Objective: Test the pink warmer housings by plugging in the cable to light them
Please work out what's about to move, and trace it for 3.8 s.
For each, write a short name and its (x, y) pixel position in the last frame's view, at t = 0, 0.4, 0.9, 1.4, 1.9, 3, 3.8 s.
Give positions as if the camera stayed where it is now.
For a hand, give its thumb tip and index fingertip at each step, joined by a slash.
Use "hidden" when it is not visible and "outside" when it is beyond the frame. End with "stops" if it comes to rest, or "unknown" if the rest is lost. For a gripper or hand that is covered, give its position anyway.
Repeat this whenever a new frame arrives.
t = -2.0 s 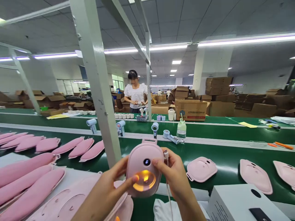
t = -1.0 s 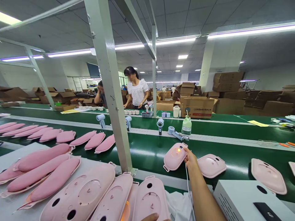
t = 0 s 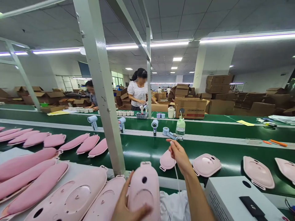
pink warmer housing: (138, 183) (134, 168) (133, 166) (131, 165) (130, 166) (138, 168) (141, 168)
white charging cable: (178, 181) (154, 169) (152, 170) (150, 168) (150, 169) (162, 174) (165, 174)
right hand: (170, 140)/(167, 142) (153, 169)/(146, 174) (150, 169)/(145, 177) (148, 171)/(144, 174) (146, 170)/(145, 179) (148, 157)/(154, 148) (151, 157)/(160, 150)

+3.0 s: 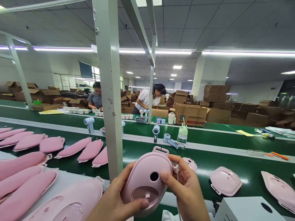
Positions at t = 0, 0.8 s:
left hand: (147, 195)/(142, 165) (154, 188)/(150, 168)
right hand: (161, 171)/(164, 158) (164, 170)/(171, 161)

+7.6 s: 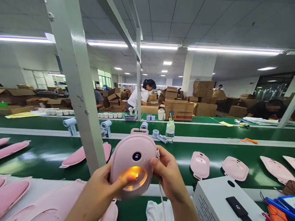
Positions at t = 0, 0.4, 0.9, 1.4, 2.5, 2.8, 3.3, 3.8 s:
pink warmer housing: (133, 166) (151, 157) (159, 162) (162, 163) stops
pink warmer housing: hidden (120, 156) (123, 155) (129, 144) (122, 153) (123, 153) (130, 148) (123, 169)
white charging cable: (161, 193) (167, 186) (170, 188) (173, 193) (148, 190) (130, 166) (144, 159) (144, 170)
left hand: (133, 169)/(128, 167) (151, 158)/(148, 154) (128, 154)/(123, 151) (135, 140)/(128, 134) (101, 164)/(107, 156) (100, 165)/(106, 155) (113, 157)/(104, 151) (122, 165)/(118, 156)
right hand: (151, 158)/(145, 150) (158, 145)/(158, 147) (167, 151)/(165, 152) (171, 153)/(169, 153) (141, 155)/(138, 155) (126, 166)/(119, 176) (142, 157)/(135, 163) (142, 171)/(136, 177)

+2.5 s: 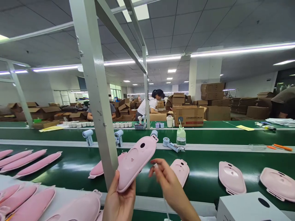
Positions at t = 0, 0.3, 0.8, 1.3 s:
pink warmer housing: (136, 162) (137, 162) (144, 157) (139, 179)
white charging cable: (165, 203) (145, 175) (159, 168) (159, 181)
left hand: (118, 173)/(122, 165) (117, 174)/(122, 163) (129, 166)/(120, 159) (138, 174)/(133, 165)
right hand: (155, 164)/(152, 164) (142, 176)/(136, 186) (156, 166)/(150, 173) (157, 182)/(152, 187)

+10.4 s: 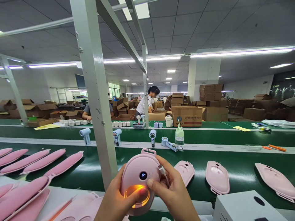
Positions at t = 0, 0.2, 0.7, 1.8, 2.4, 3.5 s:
pink warmer housing: (141, 183) (136, 184) (133, 189) (131, 189) (121, 190) (129, 193)
white charging cable: (164, 174) (158, 176) (156, 176) (164, 179) hidden (151, 200)
left hand: (148, 180)/(135, 166) (143, 176)/(132, 164) (138, 171)/(127, 162) (133, 170)/(124, 161) (114, 169)/(111, 164) (130, 187)/(124, 161)
right hand: (146, 181)/(149, 156) (148, 174)/(150, 159) (152, 175)/(147, 176) (153, 187)/(150, 184) (130, 205)/(131, 185) (148, 199)/(145, 197)

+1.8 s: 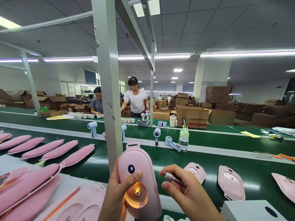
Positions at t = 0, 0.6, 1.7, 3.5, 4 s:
pink warmer housing: (139, 184) (127, 185) (135, 188) hidden (150, 185)
white charging cable: (171, 177) hidden (158, 196) (172, 204) (175, 204)
left hand: (143, 166)/(132, 156) (125, 163)/(120, 158) (140, 182)/(132, 156) unknown
right hand: (161, 184)/(157, 181) (138, 199)/(139, 180) (156, 195)/(152, 193) (164, 181)/(158, 158) (166, 175)/(165, 159)

